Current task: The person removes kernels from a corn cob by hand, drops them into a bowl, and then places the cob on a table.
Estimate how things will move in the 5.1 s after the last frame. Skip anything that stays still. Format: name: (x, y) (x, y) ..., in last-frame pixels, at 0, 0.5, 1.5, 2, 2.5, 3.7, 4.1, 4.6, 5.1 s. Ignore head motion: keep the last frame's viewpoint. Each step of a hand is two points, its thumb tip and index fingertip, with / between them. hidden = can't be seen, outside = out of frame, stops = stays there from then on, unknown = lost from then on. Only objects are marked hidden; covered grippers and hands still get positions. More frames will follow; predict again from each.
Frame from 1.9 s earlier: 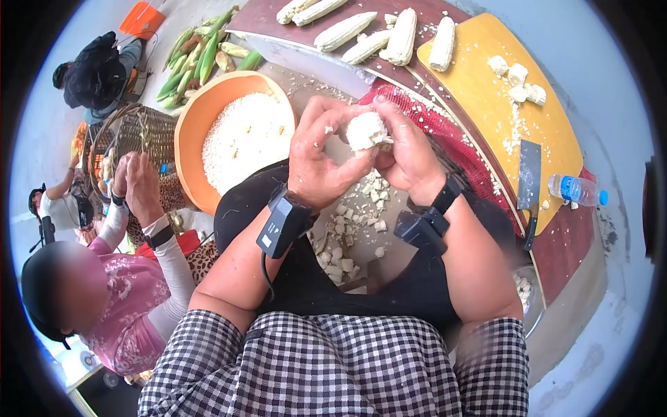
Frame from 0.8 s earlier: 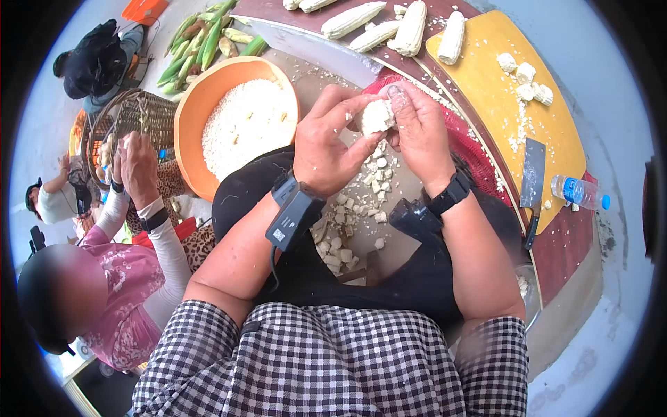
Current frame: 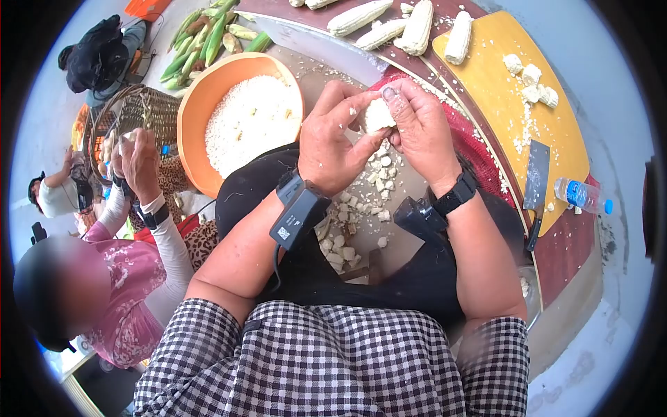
short white corn cob piece: (378, 115) (378, 112) (276, 135) (227, 114) (350, 113) (428, 109) stops
left hand: (382, 129)/(382, 93) (380, 128)/(378, 91) (295, 153)/(261, 113) (250, 124)/(206, 99) (359, 132)/(352, 93) (431, 122)/(433, 87) (434, 125)/(432, 88) (436, 127)/(437, 94) (434, 128)/(435, 93)
right hand: (389, 91)/(379, 102) (395, 83)/(378, 93) (278, 60)/(269, 68) (247, 85)/(243, 87) (361, 94)/(363, 104) (448, 83)/(434, 96) (442, 88)/(432, 96) stops

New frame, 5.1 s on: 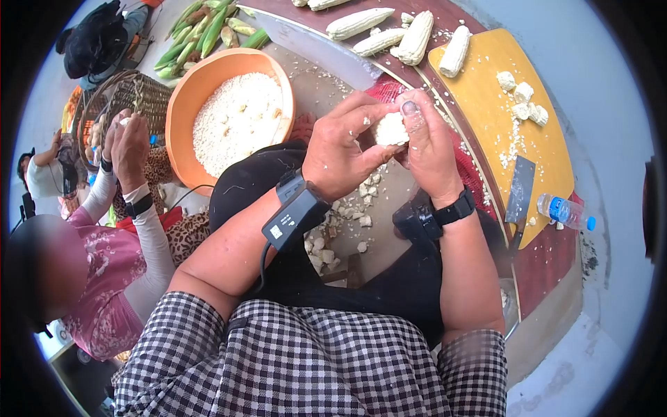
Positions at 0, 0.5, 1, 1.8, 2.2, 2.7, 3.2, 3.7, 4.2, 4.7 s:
short white corn cob piece: (391, 129) (385, 127) (382, 127) (371, 119) (368, 116) (366, 120) (371, 122) (372, 125) (365, 117) (368, 120)
left hand: (395, 145)/(398, 109) (392, 145)/(394, 106) (389, 143)/(390, 102) (379, 136)/(378, 98) (375, 133)/(374, 100) (377, 134)/(372, 102) (379, 140)/(375, 103) (378, 139)/(382, 100) (378, 132)/(373, 94) (379, 139)/(365, 110)
right hand: (407, 104)/(396, 112) (402, 101)/(391, 108) (399, 100)/(385, 107) (391, 97)/(378, 105) (404, 88)/(381, 100) (396, 92)/(369, 109) (387, 101)/(371, 106) (391, 98)/(370, 107) (390, 96)/(373, 105) (385, 101)/(375, 107)

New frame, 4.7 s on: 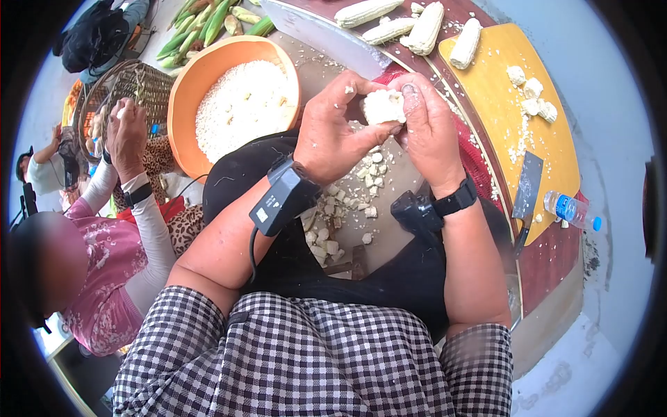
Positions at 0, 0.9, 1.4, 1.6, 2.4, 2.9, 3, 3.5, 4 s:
left hand: (394, 127)/(380, 96) (390, 124)/(383, 90) (398, 123)/(384, 94) (395, 122)/(381, 95) (398, 127)/(387, 91) (398, 127)/(392, 91) (397, 127)/(390, 92) (391, 117)/(380, 88) (393, 119)/(387, 83)
right hand: (403, 88)/(390, 94) (400, 87)/(384, 97) (410, 83)/(388, 92) (405, 82)/(383, 95) (407, 84)/(381, 92) (405, 82)/(383, 94) (407, 81)/(383, 93) (402, 74)/(383, 86) (407, 77)/(383, 85)

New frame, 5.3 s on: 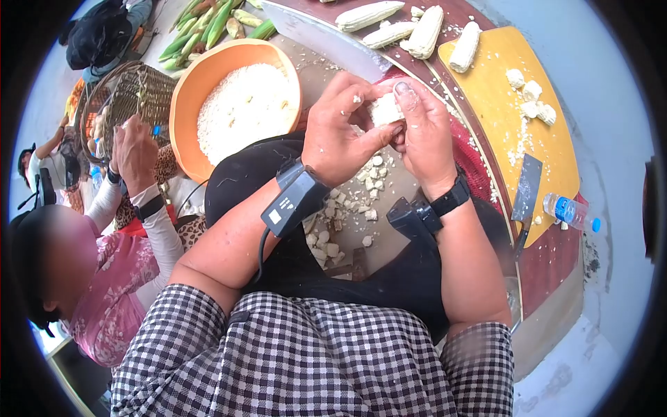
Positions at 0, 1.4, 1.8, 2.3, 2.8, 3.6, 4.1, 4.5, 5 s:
short white corn cob piece: (386, 109) (380, 106) (382, 106) (369, 107) (327, 96) (179, 136) (250, 98) (379, 115) (447, 114)
left hand: (392, 127)/(385, 95) (396, 125)/(389, 89) (390, 125)/(386, 91) (382, 126)/(374, 90) (341, 112)/(321, 76) (196, 141)/(157, 122) (266, 112)/(245, 77) (392, 132)/(379, 99) (456, 133)/(450, 102)
right hand: (401, 87)/(382, 95) (399, 90)/(385, 95) (414, 84)/(390, 88) (392, 85)/(377, 81) (383, 75)/(362, 67) (207, 84)/(213, 80) (321, 54)/(305, 64) (398, 93)/(379, 98) (473, 96)/(447, 102)

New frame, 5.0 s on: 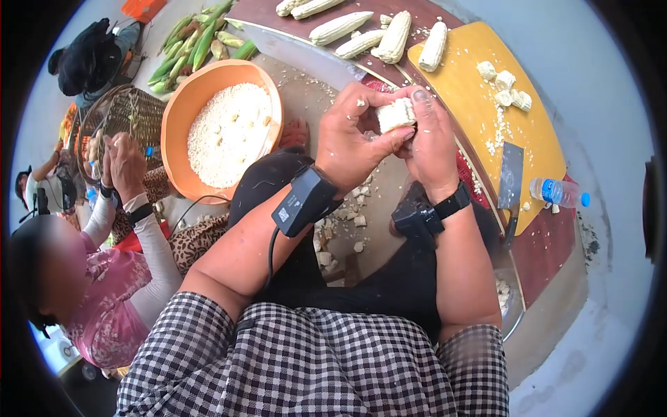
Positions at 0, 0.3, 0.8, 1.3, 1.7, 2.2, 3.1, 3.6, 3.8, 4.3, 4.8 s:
short white corn cob piece: (395, 115) (400, 123) (384, 118) (350, 99) (318, 95) (251, 123) (329, 130) (426, 314) (435, 325) hidden hidden
left hand: (407, 132)/(395, 102) (413, 136)/(404, 107) (394, 132)/(388, 100) (361, 113)/(348, 83) (332, 110)/(314, 82) (264, 132)/(241, 105) (330, 147)/(345, 119) (418, 329)/(444, 317) (422, 332)/(448, 317) (366, 221)/(377, 207) (476, 120)/(483, 114)
right hand: (420, 92)/(395, 103) (411, 105)/(401, 111) (400, 98)/(382, 106) (363, 83)/(352, 89) (354, 79)/(338, 83) (294, 80)/(292, 72) (449, 217)/(442, 211) (434, 310)/(424, 283) (445, 320)/(435, 302) (495, 331)/(508, 323) (531, 241)/(527, 227)

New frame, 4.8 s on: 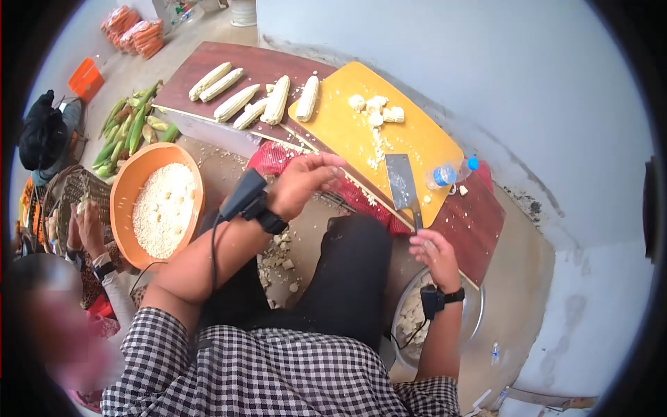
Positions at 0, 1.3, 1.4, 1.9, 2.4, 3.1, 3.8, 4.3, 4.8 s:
short white corn cob piece: (376, 103) (355, 174) (345, 207) (244, 256) (244, 239) (235, 227) (230, 237) (225, 235) (218, 236)
left hand: (334, 170)/(341, 164) (327, 174)/(339, 165) (330, 203)/(347, 186) (233, 255)/(251, 239) (227, 240)/(246, 225) (227, 235)/(237, 223) (232, 250)/(229, 227) (228, 241)/(228, 222) (225, 247)/(218, 220)
right hand: (426, 241)/(420, 233) (356, 188)/(360, 161) (344, 223)/(350, 194) (249, 263)/(245, 249) (256, 234)/(250, 232) (245, 239)/(246, 219) (248, 241)/(249, 236) (241, 254)/(240, 252) (246, 252)/(246, 250)

